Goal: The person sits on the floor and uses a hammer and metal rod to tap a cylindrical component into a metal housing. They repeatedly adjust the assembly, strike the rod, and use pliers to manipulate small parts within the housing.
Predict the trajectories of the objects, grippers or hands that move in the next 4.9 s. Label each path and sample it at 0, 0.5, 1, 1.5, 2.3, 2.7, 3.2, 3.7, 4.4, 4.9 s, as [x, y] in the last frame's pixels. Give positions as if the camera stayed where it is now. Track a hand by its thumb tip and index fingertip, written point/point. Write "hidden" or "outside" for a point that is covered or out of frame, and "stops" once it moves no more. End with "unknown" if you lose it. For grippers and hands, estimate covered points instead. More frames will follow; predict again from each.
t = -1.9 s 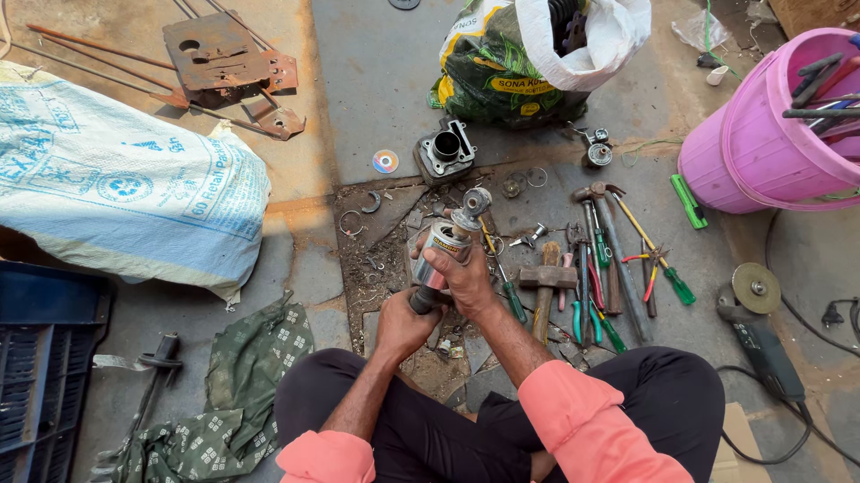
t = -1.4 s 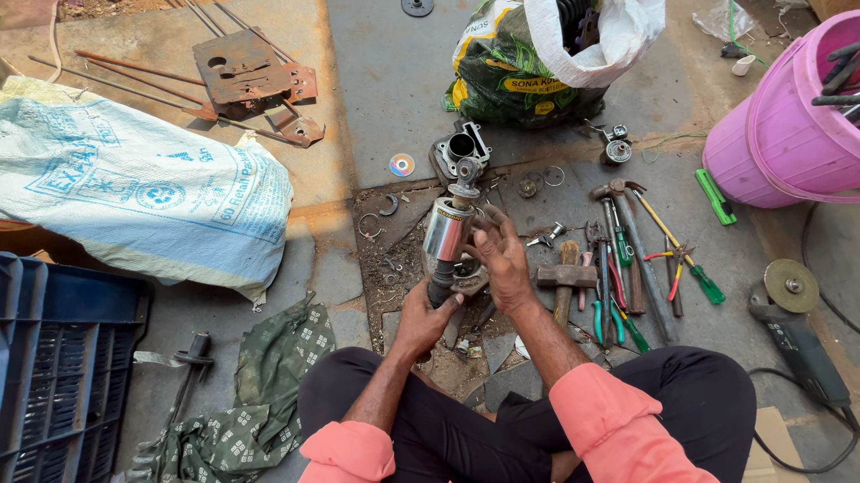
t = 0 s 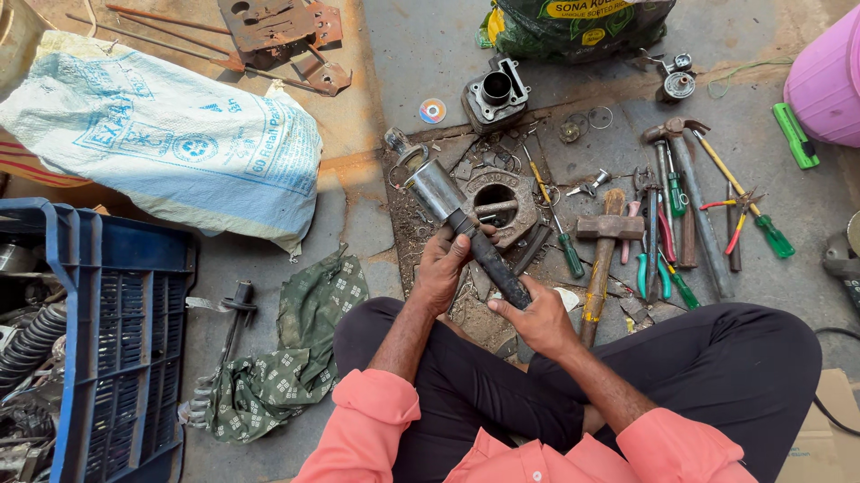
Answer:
shock absorber with chrome sleeve and black body: [454, 217] [442, 222] [462, 214] [445, 250] [492, 254] [508, 255] [497, 255] [504, 252] [507, 253] [509, 261]
left hand: [463, 236]/[478, 224] [442, 233]/[462, 220] [463, 243]/[482, 222] [370, 211]/[401, 192] [521, 280]/[515, 227] [506, 269]/[494, 245] [494, 268]/[487, 252] [495, 264]/[488, 254] [500, 269]/[492, 251] [504, 276]/[501, 252]
right hand: [490, 304]/[509, 297] [479, 318]/[495, 310] [485, 311]/[501, 305] [516, 313]/[530, 302] [591, 268]/[589, 250] [604, 264]/[609, 247] [575, 265]/[589, 242] [586, 251]/[591, 220] [610, 235]/[604, 232] [598, 290]/[604, 261]

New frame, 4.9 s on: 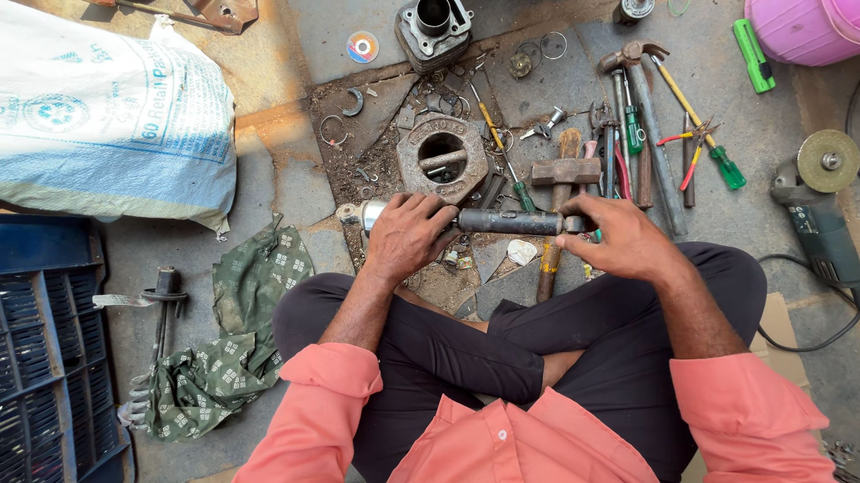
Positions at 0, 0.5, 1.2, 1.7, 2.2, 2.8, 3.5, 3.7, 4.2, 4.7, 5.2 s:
shock absorber with chrome sleeve and black body: [462, 219] [452, 219] [414, 197] [434, 232] [437, 213] [452, 209] [448, 213] [444, 211] [439, 203] stops
left hand: [458, 235]/[453, 209] [457, 238]/[453, 194] [351, 167]/[379, 143] [377, 204]/[426, 182] [399, 212]/[450, 190] [463, 219]/[459, 189] [466, 216]/[450, 182] [457, 212]/[448, 184] [454, 200]/[440, 185] [464, 200]/[440, 182] [467, 201]/[442, 182]
right hand: [556, 243]/[562, 211] [513, 271]/[529, 247] [473, 287]/[487, 278] [462, 298]/[474, 282] [443, 284]/[455, 277] [458, 174]/[472, 134] [442, 164]/[447, 148] [436, 160]/[441, 144] [444, 150]/[440, 141] [455, 145]/[460, 125] [451, 146]/[458, 139]

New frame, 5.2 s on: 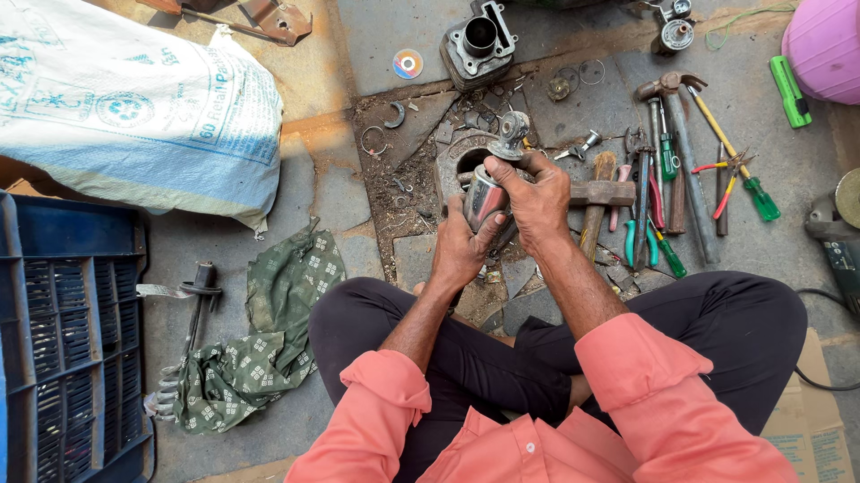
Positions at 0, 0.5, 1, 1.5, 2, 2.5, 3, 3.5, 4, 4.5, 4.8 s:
shock absorber with chrome sleeve and black body: [480, 217] [481, 217] [493, 212] [469, 167] [527, 168] [573, 169] [538, 167] [545, 166] [547, 171] [557, 208] [562, 222]
left hand: [501, 217]/[475, 199] [502, 214]/[474, 199] [521, 212]/[485, 184] [646, 190]/[635, 147] [632, 192]/[618, 150] [568, 190]/[550, 149] [561, 176]/[531, 130] [579, 179]/[542, 126] [576, 184]/[543, 132] [565, 211]/[568, 170] [574, 219]/[576, 177]
right hand: [492, 163]/[497, 158] [489, 167]/[495, 158] [519, 168]/[525, 151] [527, 183]/[559, 142] [660, 224]/[682, 186] [582, 169]/[594, 140] [551, 125]/[562, 99] [592, 117]/[592, 86] [620, 105]/[640, 73] [677, 104]/[669, 64] [665, 113]/[654, 86]

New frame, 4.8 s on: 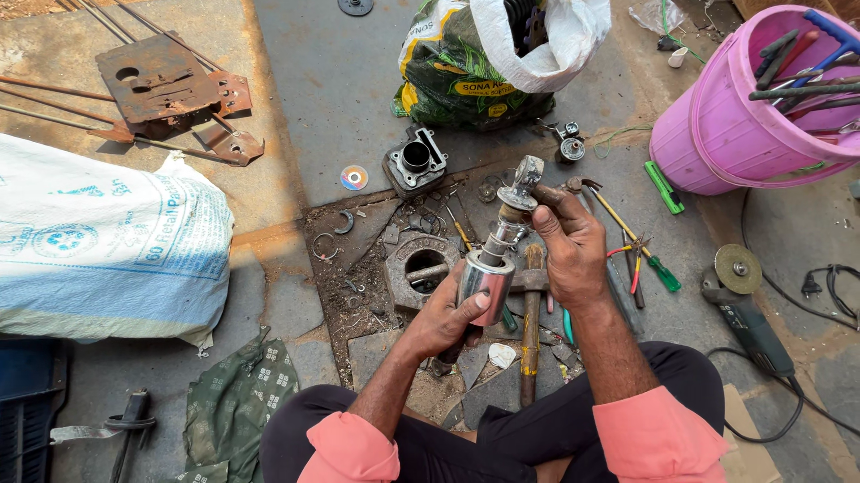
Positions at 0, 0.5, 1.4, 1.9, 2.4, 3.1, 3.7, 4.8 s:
shock absorber with chrome sleeve and black body: [478, 301] [475, 288] [414, 290] [372, 272] [374, 242] [370, 245] stops
left hand: [486, 298]/[487, 259] [502, 304]/[470, 259] [428, 320]/[410, 264] [359, 264]/[369, 244] [332, 224]/[343, 192] [359, 241]/[337, 231] [352, 230]/[340, 231] [349, 230]/[344, 227]
right hand: [537, 208]/[527, 188] [539, 208]/[526, 193] [526, 274]/[521, 244] [456, 319]/[467, 301] [428, 321]/[446, 303] [430, 320]/[446, 302] [432, 319]/[445, 302] [427, 322]/[438, 304]

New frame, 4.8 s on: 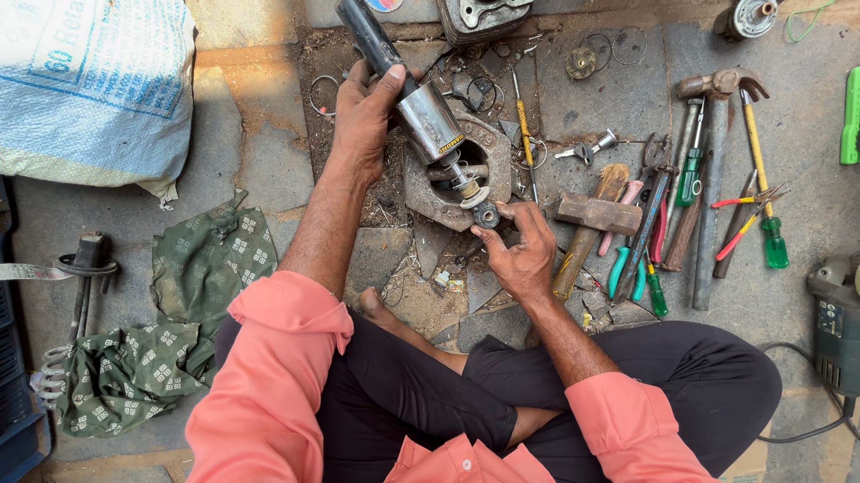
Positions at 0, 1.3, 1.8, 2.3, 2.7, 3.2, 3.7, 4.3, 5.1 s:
shock absorber with chrome sleeve and black body: [417, 105] [356, 218] [363, 217] [367, 215] [367, 210] [373, 211] [369, 201] stops
left hand: [399, 70]/[394, 59] [316, 207]/[282, 234] [411, 214]/[370, 179] [385, 241]/[347, 201] [354, 227]/[343, 190] [361, 232]/[350, 182] [357, 221]/[353, 181] [351, 216]/[347, 172] [352, 226]/[343, 189]
right hand: [476, 230]/[498, 211] [478, 209]/[480, 178] [472, 196]/[471, 166] [481, 186]/[478, 152] [491, 181]/[491, 150] [495, 175]/[499, 147] [490, 172]/[493, 141] [575, 220]/[607, 210] [571, 229]/[598, 223]

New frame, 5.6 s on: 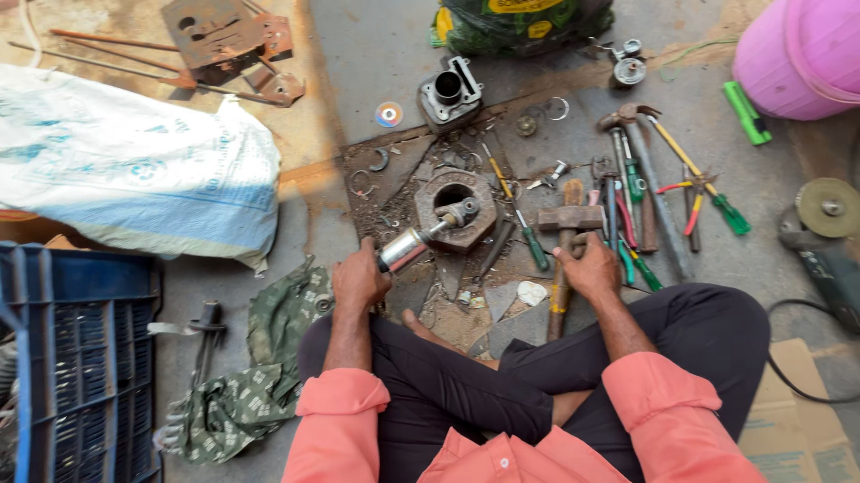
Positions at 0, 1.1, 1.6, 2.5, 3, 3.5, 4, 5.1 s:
shock absorber with chrome sleeve and black body: [387, 256] [388, 245] [383, 245] [378, 240] [378, 243] [368, 229] [371, 221] [380, 221]
grey metal engine cylinder block: [449, 95] [449, 95] [428, 76] [350, 88] [292, 218] [302, 229] stops
left hand: [383, 276]/[372, 246] [375, 263]/[371, 233] [371, 257]/[365, 238] [369, 257]/[359, 234] [366, 252]/[361, 234] [363, 235]/[361, 227] [353, 235]/[351, 206] [370, 238]/[366, 211]
right hand: [555, 251]/[578, 245] [546, 233]/[561, 231] [450, 112]/[463, 72] [373, 115]/[369, 68] [312, 213]/[278, 177] [384, 238]/[381, 198] [440, 240]/[446, 201] [473, 228]/[479, 204]

